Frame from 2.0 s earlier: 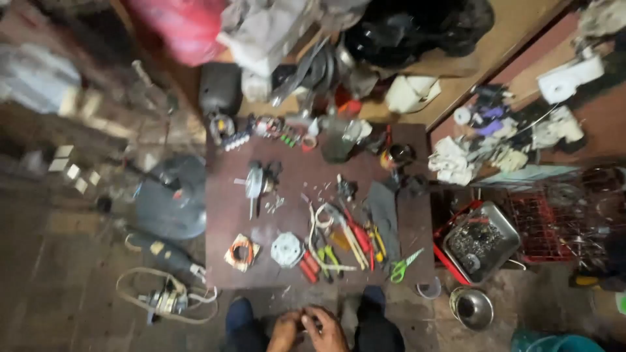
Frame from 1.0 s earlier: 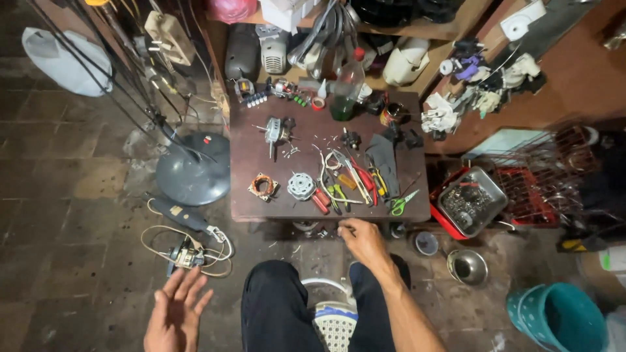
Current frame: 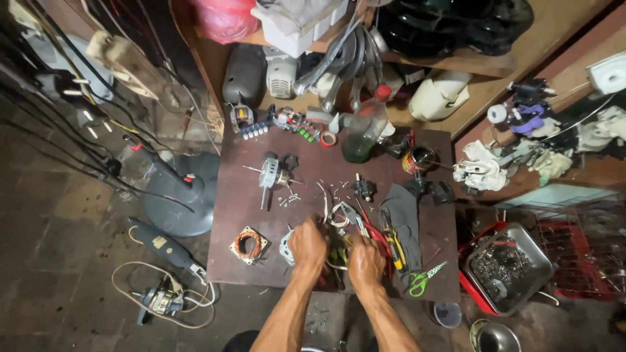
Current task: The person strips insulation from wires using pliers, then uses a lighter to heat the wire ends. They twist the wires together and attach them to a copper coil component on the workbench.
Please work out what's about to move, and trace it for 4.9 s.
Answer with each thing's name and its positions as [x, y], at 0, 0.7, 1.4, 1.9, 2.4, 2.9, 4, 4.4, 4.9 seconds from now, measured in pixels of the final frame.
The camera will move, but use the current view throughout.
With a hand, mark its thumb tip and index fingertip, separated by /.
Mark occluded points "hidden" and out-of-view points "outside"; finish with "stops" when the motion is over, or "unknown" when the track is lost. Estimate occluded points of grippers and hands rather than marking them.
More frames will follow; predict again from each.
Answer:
white cable with coloured wire ends: [327, 230] [330, 247] [310, 234] [318, 246] [319, 245] [322, 247] [321, 246] [327, 251] [312, 244]
yellow lighter: hidden [370, 218] [350, 248] [355, 242] [358, 242] [354, 243] [362, 243] [369, 240] [346, 252]
left hand: [313, 234]/[320, 225] [324, 280]/[330, 274] [300, 279]/[306, 269] [316, 288]/[323, 291] [315, 286]/[321, 288] [320, 288]/[327, 289] [314, 287]/[320, 294] [320, 290]/[325, 296] [307, 282]/[314, 288]
right hand: [354, 248]/[354, 235] [337, 245]/[349, 254] [336, 276]/[330, 263] [320, 285]/[322, 282] [329, 281]/[328, 279] [325, 281]/[324, 279] [324, 278]/[334, 269] [328, 273]/[338, 266] [336, 272]/[331, 257]

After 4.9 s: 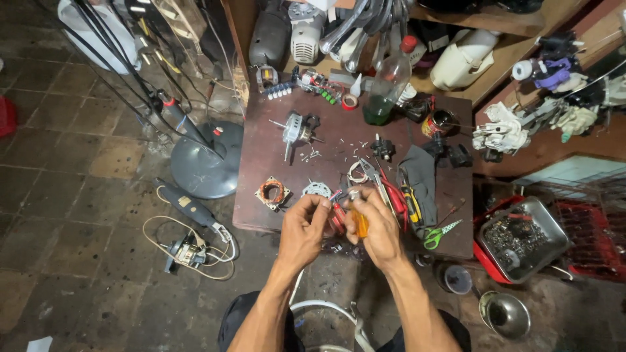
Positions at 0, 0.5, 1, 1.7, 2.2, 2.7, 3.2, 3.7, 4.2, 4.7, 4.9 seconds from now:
right hand: [356, 200]/[351, 189] [351, 205]/[340, 193] [349, 208]/[343, 203] [351, 205]/[346, 200] [352, 204]/[346, 199] [352, 204]/[345, 198] [352, 205]/[345, 199] [352, 205]/[345, 199] [351, 205]/[345, 200] stops

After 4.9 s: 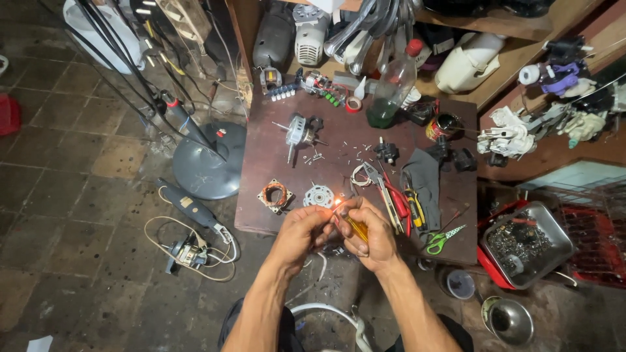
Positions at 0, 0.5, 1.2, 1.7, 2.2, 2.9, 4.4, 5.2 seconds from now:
white cable with coloured wire ends: [332, 208] [331, 203] [333, 205] [334, 205] [335, 204] [309, 191] [323, 203] [330, 206]
yellow lighter: [358, 228] [359, 226] [361, 224] [361, 224] [362, 225] hidden [376, 218] [376, 218]
yellow and black pliers: [415, 208] [415, 208] [415, 208] [415, 208] [415, 208] [415, 208] [382, 225] [359, 234]
left hand: [329, 212]/[335, 219] [328, 206]/[332, 210] [334, 208]/[334, 212] [335, 208]/[334, 214] [336, 208]/[332, 216] [303, 198]/[309, 199] [319, 208]/[324, 213] [325, 211]/[330, 219]
right hand: [351, 211]/[345, 207] [354, 209]/[348, 204] [356, 207]/[349, 203] [358, 207]/[351, 204] [356, 207]/[350, 205] [373, 216]/[373, 209] [379, 232]/[370, 232] [351, 246]/[354, 211]

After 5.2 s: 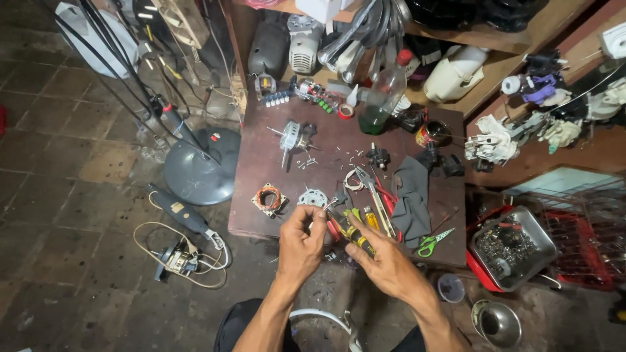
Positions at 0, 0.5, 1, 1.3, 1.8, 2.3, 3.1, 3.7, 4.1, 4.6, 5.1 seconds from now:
white cable with coloured wire ends: [326, 207] [326, 209] [323, 208] [327, 219] [321, 215] [322, 259] [329, 216] [340, 220] stops
yellow and black pliers: [354, 235] [352, 233] [349, 232] [377, 211] [361, 281] [352, 261] [427, 199] [418, 200] [407, 200] stops
left hand: [321, 212]/[325, 221] [323, 212]/[326, 221] [322, 210]/[325, 226] [329, 220]/[326, 241] [318, 219]/[328, 229] [305, 213]/[312, 221] [330, 215]/[333, 219] [339, 221]/[342, 226] [344, 223]/[346, 229] [335, 218]/[340, 227] [337, 219]/[341, 228]
right hand: [347, 246]/[349, 213] [346, 244]/[348, 212] [341, 239]/[349, 226] [375, 218]/[372, 228] [369, 285]/[369, 291] [364, 266]/[352, 261] [417, 202]/[435, 197] [379, 210]/[384, 189] [350, 227]/[362, 202] [351, 229]/[366, 213] [346, 229]/[350, 213]

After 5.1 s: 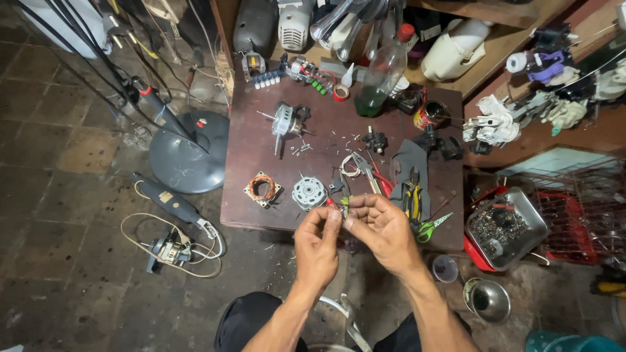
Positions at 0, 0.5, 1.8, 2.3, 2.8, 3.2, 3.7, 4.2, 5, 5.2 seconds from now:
white cable with coloured wire ends: [341, 214] [343, 215] [323, 213] [342, 222] [347, 226] [351, 226] [335, 221] [346, 223] [251, 180] [227, 170]
left hand: [338, 212]/[342, 221] [337, 212]/[342, 221] [321, 212]/[325, 221] [338, 218]/[339, 230] [343, 221]/[344, 231] [346, 223]/[346, 232] [332, 215]/[335, 222] [351, 221]/[353, 226] [238, 205]/[252, 185] [220, 181]/[224, 175]
right hand: [347, 222]/[350, 205] [348, 225]/[353, 204] [396, 212]/[389, 214] [367, 225]/[363, 207] [371, 228]/[380, 221] [368, 229]/[378, 223] [380, 223]/[375, 218] [355, 228]/[351, 216] [368, 192]/[369, 182] [351, 197]/[352, 192]

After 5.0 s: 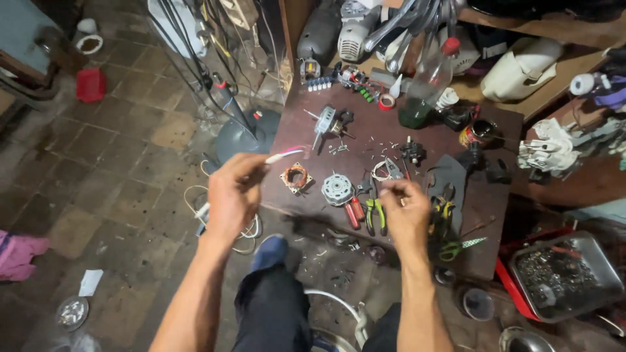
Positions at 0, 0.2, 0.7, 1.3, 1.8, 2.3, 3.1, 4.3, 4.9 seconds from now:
white cable with coloured wire ends: [276, 157] [261, 150] [249, 169] [271, 164] [277, 137] [271, 141] [254, 135] [307, 144] [303, 162]
round silver motor end cover: [337, 190] [337, 190] [337, 190] [338, 188] [342, 183] [365, 141] [367, 123] stops
copper coil stator: [296, 177] [296, 177] [296, 177] [296, 177] [296, 177] [296, 177] [296, 177] [328, 179] [324, 178]
left hand: [262, 177]/[276, 162] [255, 157]/[259, 153] [245, 175]/[248, 169] [269, 169]/[270, 167] [272, 144]/[275, 144] [262, 152]/[267, 150] [246, 144]/[254, 146] [297, 155]/[307, 145] [304, 166]/[307, 160]
right hand: [383, 191]/[386, 182] [366, 192]/[369, 188] [358, 180]/[357, 173] [330, 205]/[352, 177] [332, 197]/[358, 174] [357, 156]/[379, 133] [298, 200]/[320, 157] [328, 202]/[348, 173] [341, 214]/[359, 183]

